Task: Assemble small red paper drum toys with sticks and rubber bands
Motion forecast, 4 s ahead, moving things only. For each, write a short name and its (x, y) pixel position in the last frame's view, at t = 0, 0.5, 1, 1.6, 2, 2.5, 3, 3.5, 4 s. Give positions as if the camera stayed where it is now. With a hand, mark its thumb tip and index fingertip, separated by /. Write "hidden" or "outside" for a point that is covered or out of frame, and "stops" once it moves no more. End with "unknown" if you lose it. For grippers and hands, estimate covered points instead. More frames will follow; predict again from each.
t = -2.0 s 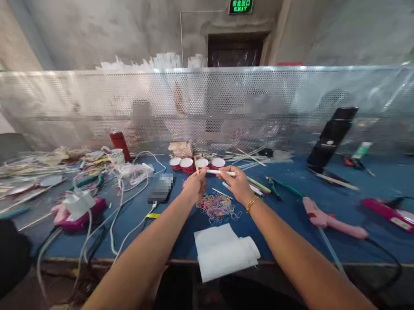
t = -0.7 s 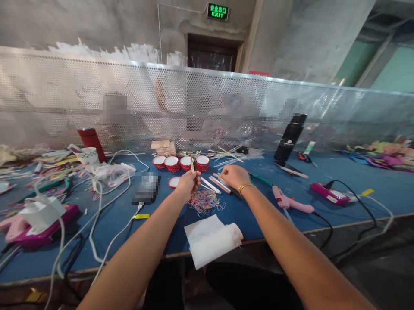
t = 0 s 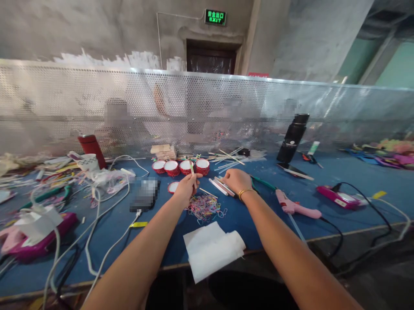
flat wooden craft stick: (193, 173) (198, 175) stops
left hand: (198, 173)/(202, 176) (205, 181)/(206, 181) (206, 181)/(206, 182) (207, 185)/(208, 183) (208, 185)/(208, 183) (207, 185)/(208, 183) (207, 186)/(207, 185) (206, 188)/(208, 187) (206, 184)/(206, 184)
right hand: (224, 179)/(226, 181) (238, 183)/(238, 183) (237, 184)/(236, 185) (247, 181)/(242, 183) (243, 184)/(239, 184) (248, 181)/(246, 181) unknown

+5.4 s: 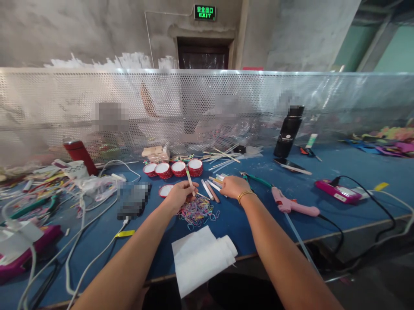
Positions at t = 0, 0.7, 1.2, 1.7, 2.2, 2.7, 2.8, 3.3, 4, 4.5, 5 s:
flat wooden craft stick: (190, 181) (191, 180) (190, 179) (180, 173) (188, 178) (203, 185) (205, 182) (185, 174) (188, 177) (184, 172) (189, 181)
white marker with dark brown end: (215, 185) (216, 183) (215, 182) (203, 186) (208, 178) (214, 175) (216, 174) (257, 157) (225, 170) (221, 180) (218, 175)
left hand: (198, 188)/(198, 186) (199, 189)/(199, 187) (197, 187)/(198, 187) (192, 176)/(190, 179) (198, 183)/(195, 186) (202, 191)/(200, 195) (201, 188)/(202, 193) (191, 177)/(188, 183) (196, 182)/(197, 187) (190, 176)/(193, 179) (197, 185)/(195, 190)
right hand: (223, 192)/(224, 192) (220, 188)/(226, 194) (219, 187)/(224, 191) (212, 194)/(213, 196) (217, 171)/(214, 173) (211, 176)/(211, 180) (212, 172)/(212, 177) (249, 149)/(249, 156) (214, 182)/(218, 179) (216, 185)/(218, 183) (212, 176)/(214, 176)

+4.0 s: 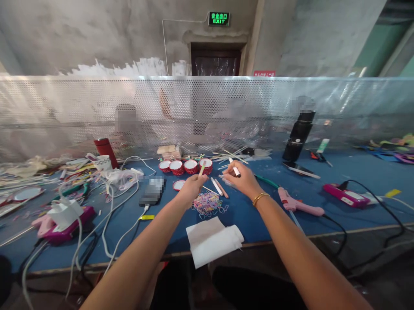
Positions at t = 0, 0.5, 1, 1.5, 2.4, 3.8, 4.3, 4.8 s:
flat wooden craft stick: (201, 171) (198, 167) (201, 175) (203, 180) (192, 171) (199, 177) stops
white marker with dark brown end: (234, 167) (230, 176) (227, 172) (218, 175) (210, 183) (213, 180) stops
left hand: (209, 176)/(209, 181) (203, 171)/(205, 174) (208, 179)/(206, 184) (206, 185)/(204, 190) (197, 174)/(198, 179) (201, 185)/(203, 190) stops
right hand: (224, 177)/(228, 174) (225, 181)/(227, 179) (222, 173)/(223, 173) (214, 173)/(211, 171) (207, 183)/(205, 183) (209, 178)/(209, 181) stops

